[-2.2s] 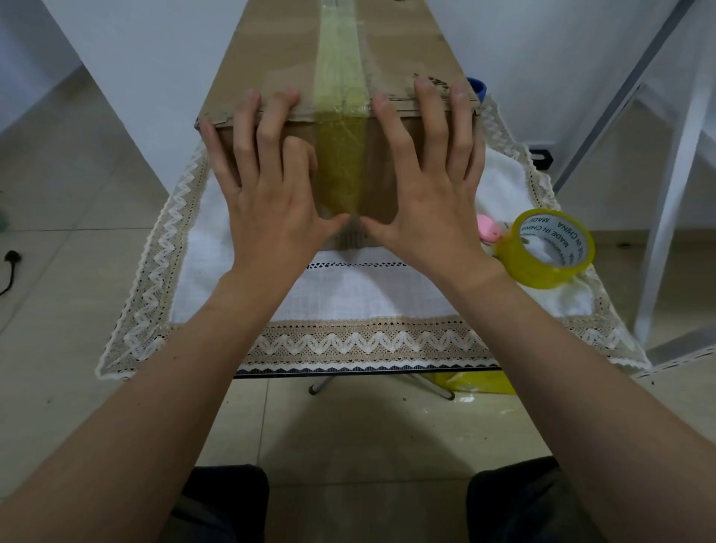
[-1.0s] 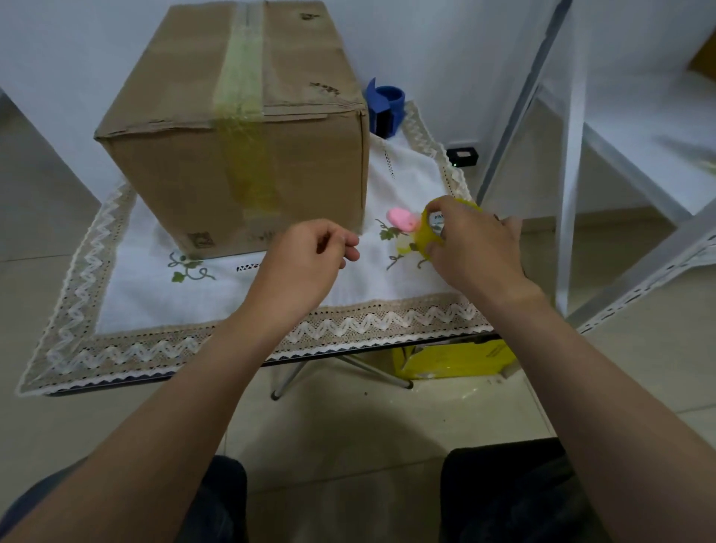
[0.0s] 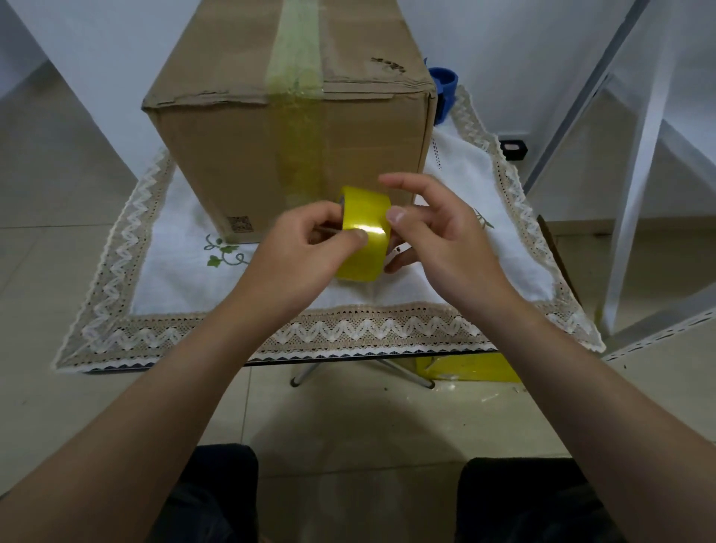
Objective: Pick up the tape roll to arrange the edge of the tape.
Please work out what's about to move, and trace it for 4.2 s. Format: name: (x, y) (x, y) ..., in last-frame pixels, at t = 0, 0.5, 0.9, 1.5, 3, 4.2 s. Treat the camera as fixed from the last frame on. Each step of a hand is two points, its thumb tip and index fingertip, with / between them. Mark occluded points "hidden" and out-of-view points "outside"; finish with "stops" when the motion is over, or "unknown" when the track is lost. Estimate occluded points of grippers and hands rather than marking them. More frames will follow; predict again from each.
yellow tape roll: (362, 234) (361, 245) (367, 251) (371, 256) (353, 243) (349, 249)
left hand: (359, 231)/(370, 231) (356, 256)/(367, 247) (360, 271)/(372, 266) (364, 267)/(377, 264) (361, 230)/(361, 242) (354, 222)/(357, 239)
right hand: (394, 214)/(383, 184) (381, 217)/(377, 214) (379, 223)/(374, 216) (386, 221)/(381, 215) (378, 221)/(369, 213) (377, 217)/(377, 218)

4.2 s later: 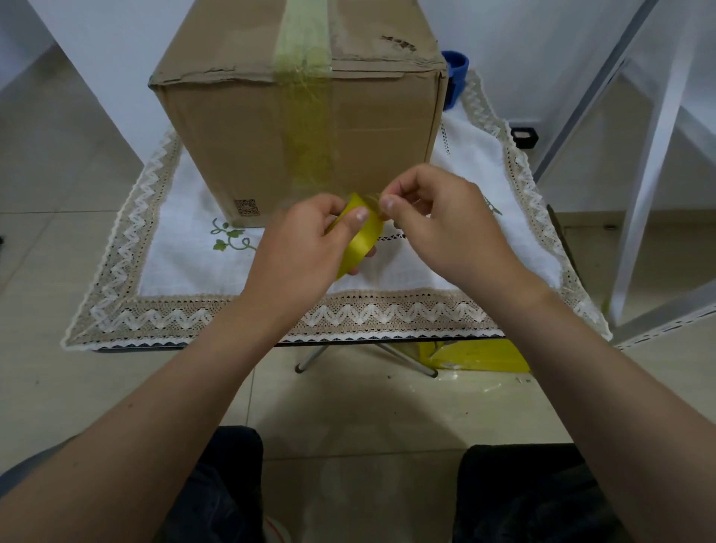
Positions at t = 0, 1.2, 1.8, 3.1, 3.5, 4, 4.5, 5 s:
yellow tape roll: (356, 234) (357, 242) (381, 247) (384, 246) (384, 244) (382, 243) (384, 244) (377, 236)
left hand: (361, 205)/(364, 222) (367, 206)/(372, 223) (385, 209)/(388, 221) (372, 190)/(366, 177) (373, 189)/(376, 181) (371, 188)/(377, 188) (376, 180)/(376, 177) (363, 171)/(366, 172)
right hand: (384, 200)/(384, 202) (389, 170)/(396, 171) (388, 169)/(394, 126) (387, 170)/(407, 93) (385, 171)/(405, 96) (396, 156)/(418, 116) (389, 182)/(386, 191) (393, 177)/(403, 169)

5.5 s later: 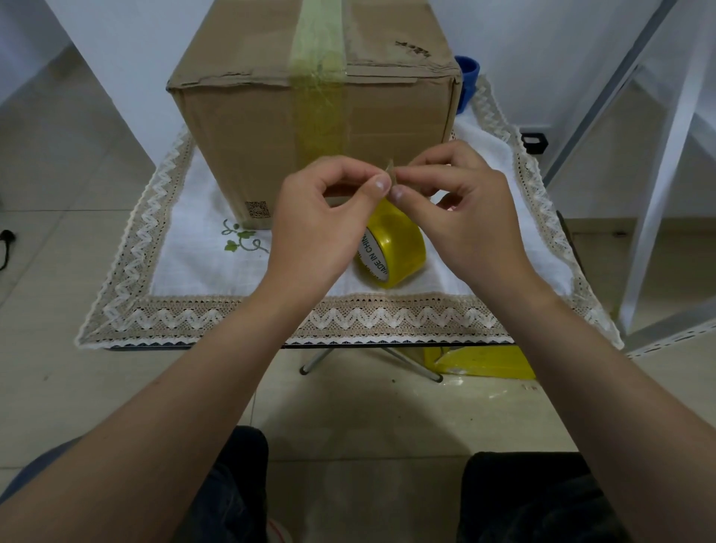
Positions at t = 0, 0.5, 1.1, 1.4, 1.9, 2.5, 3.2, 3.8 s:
yellow tape roll: (390, 244) (388, 240) (387, 246) (385, 252) (391, 250) (395, 248) (395, 249) (409, 240)
left hand: (381, 179)/(387, 179) (380, 175)/(363, 174) (384, 175)/(390, 168) (383, 180)/(390, 173) (378, 175)/(396, 178) (381, 183)/(392, 181) (403, 200)/(392, 202) (401, 237)/(400, 244)
right hand: (391, 187)/(387, 174) (394, 188)/(389, 181) (378, 200)/(376, 187) (377, 201)/(375, 204) (383, 192)/(382, 196) (392, 188)/(384, 196) (386, 206)/(381, 196) (409, 172)/(405, 170)

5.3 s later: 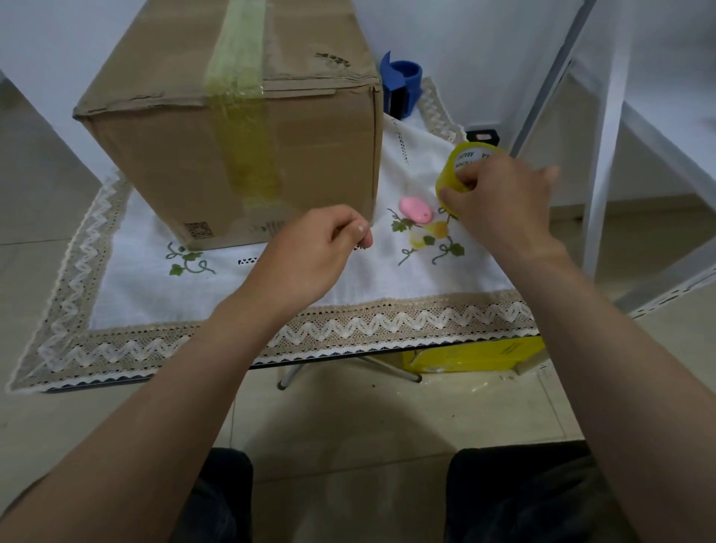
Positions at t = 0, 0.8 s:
left hand: (359, 221)/(371, 244) (348, 244)/(347, 277)
right hand: (457, 182)/(477, 206) (423, 208)/(410, 200)

